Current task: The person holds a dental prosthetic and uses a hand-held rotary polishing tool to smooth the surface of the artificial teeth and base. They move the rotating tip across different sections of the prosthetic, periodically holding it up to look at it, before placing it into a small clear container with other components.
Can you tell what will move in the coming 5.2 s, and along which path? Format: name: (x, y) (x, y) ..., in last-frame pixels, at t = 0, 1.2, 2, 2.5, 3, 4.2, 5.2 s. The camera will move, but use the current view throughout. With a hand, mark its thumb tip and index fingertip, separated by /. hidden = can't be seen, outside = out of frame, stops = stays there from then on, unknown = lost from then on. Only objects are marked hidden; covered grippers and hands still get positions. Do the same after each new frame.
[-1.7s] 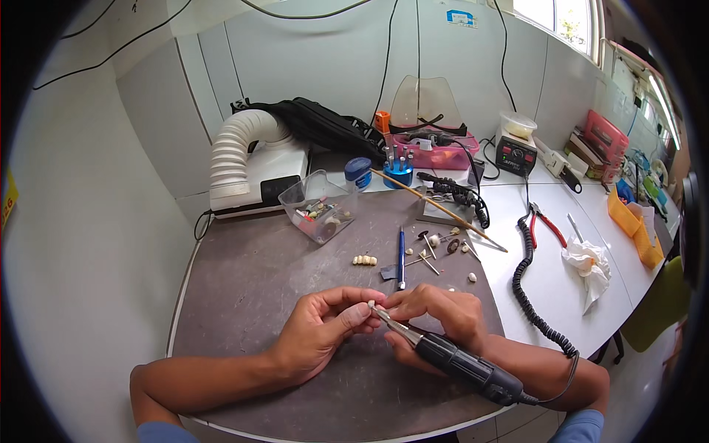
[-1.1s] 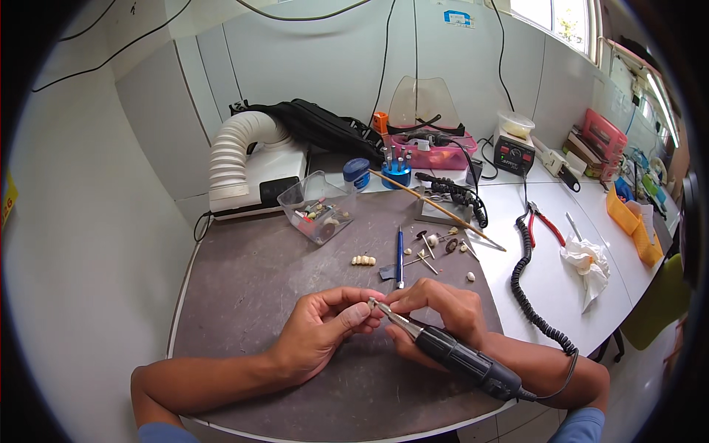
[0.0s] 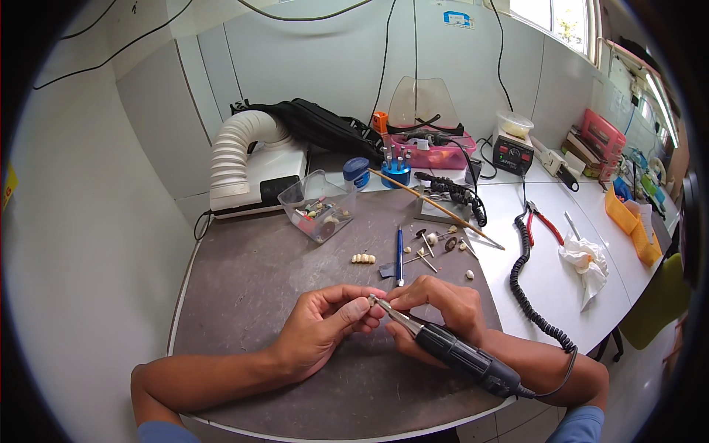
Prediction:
black rotary polishing handpiece: (454, 352) (464, 339) (457, 358) stops
right hand: (391, 329)/(396, 304) (399, 314)/(409, 292) (392, 333)/(399, 310) stops

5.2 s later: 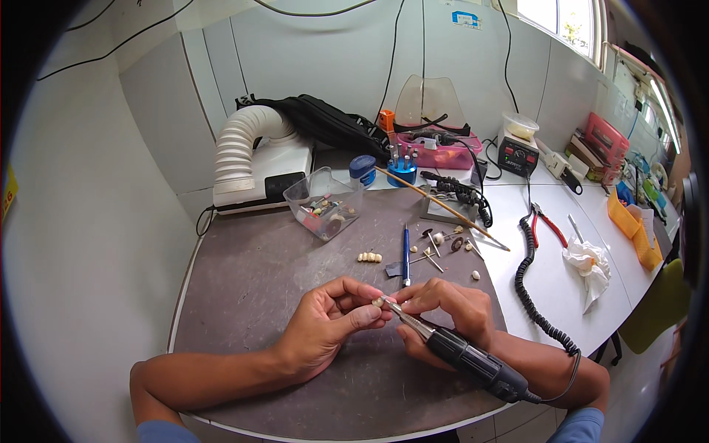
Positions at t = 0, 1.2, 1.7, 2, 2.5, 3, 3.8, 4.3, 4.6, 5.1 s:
black rotary polishing handpiece: (464, 357) (465, 356) (472, 341) (472, 354) (468, 358) (467, 356) (465, 355) (467, 352) (464, 361) (467, 354)

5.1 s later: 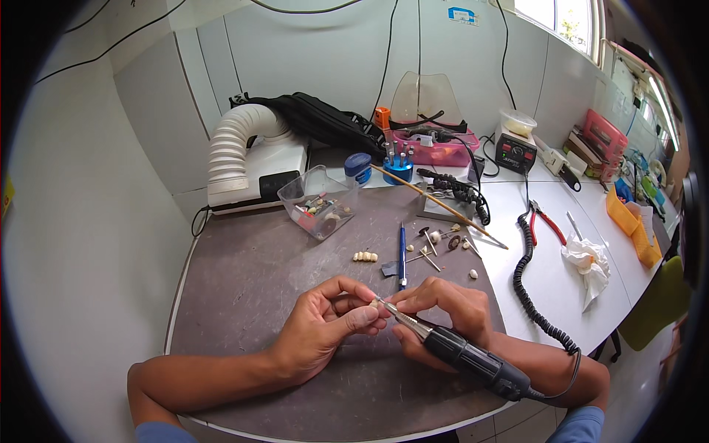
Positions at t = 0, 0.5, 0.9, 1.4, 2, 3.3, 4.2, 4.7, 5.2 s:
black rotary polishing handpiece: (464, 356) (462, 359) (463, 356) (465, 349) (476, 315) (519, 238) (495, 296) (490, 312) (483, 349)
small ivory dental crown: (374, 303) (373, 303) (374, 304) (374, 302) (372, 304) hidden hidden hidden (388, 321)
left hand: (371, 311)/(371, 298) (370, 310)/(369, 296) (370, 308)/(370, 298) (371, 308)/(372, 296) (364, 310)/(370, 297) outside/(532, 441) (358, 269)/(355, 262) (399, 355)/(408, 344) (383, 329)/(390, 316)
right hand: (396, 333)/(404, 306) (396, 332)/(404, 309) (395, 333)/(404, 308) (398, 326)/(405, 303) (407, 281)/(403, 278) (456, 207)/(445, 207) (432, 259)/(423, 260) (421, 288)/(416, 274) (412, 330)/(409, 303)

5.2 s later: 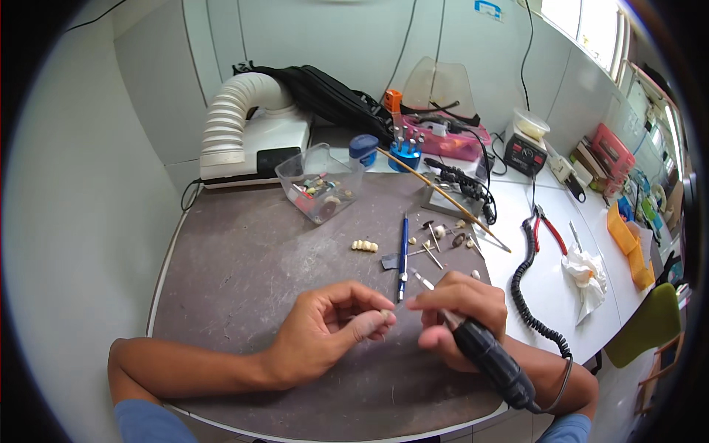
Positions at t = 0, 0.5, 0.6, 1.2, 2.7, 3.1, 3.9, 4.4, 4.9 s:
black rotary polishing handpiece: (484, 353) (407, 401) (453, 401) (503, 370) (468, 355) (468, 355) (469, 345) (466, 353) (487, 326)
small ivory dental crown: (387, 315) (357, 298) (416, 300) (368, 293) (380, 294) (380, 295) (374, 288) (372, 289) hidden
left hand: (381, 323)/(389, 310) (365, 304)/(370, 286) (391, 303)/(392, 282) (367, 299)/(376, 285) (374, 300)/(382, 292) (375, 300)/(382, 292) (369, 293)/(377, 283) (371, 298)/(371, 281) (331, 249)/(327, 242)
right hand: (413, 328)/(412, 299) outside (407, 432)/(380, 426) (429, 356)/(447, 314) (397, 320)/(414, 305) (397, 319)/(412, 305) (397, 319)/(415, 296) (400, 321)/(415, 302) (419, 294)/(432, 275)

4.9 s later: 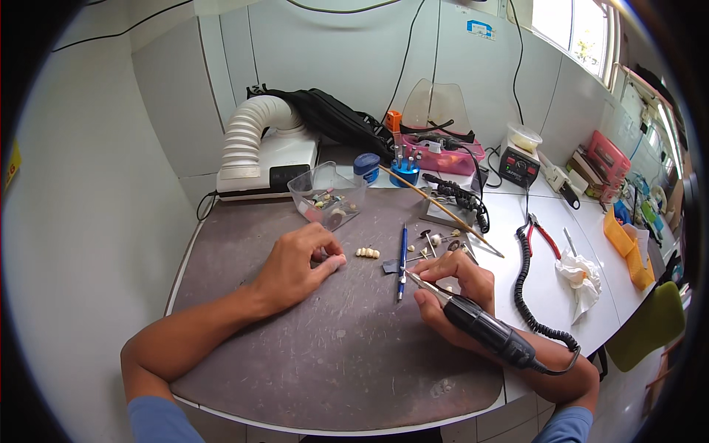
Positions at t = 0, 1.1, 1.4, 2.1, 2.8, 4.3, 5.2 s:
black rotary polishing handpiece: (480, 324) (477, 318) (471, 320) (462, 320) (465, 320) (466, 353) (462, 357)
small ivory dental crown: hidden hidden (392, 317) (392, 308) (389, 299) stops
left hand: (337, 258)/(334, 251) (385, 353)/(391, 342) (382, 323)/(387, 316) (381, 310)/(387, 304) (378, 304)/(382, 292) (373, 294)/(384, 285) (376, 300)/(384, 291)
right hand: (417, 296)/(428, 279) (412, 292)/(412, 278) (405, 297)/(404, 288) (393, 311)/(398, 285) (394, 310)/(398, 282) (402, 326)/(415, 301) (397, 328)/(407, 305)

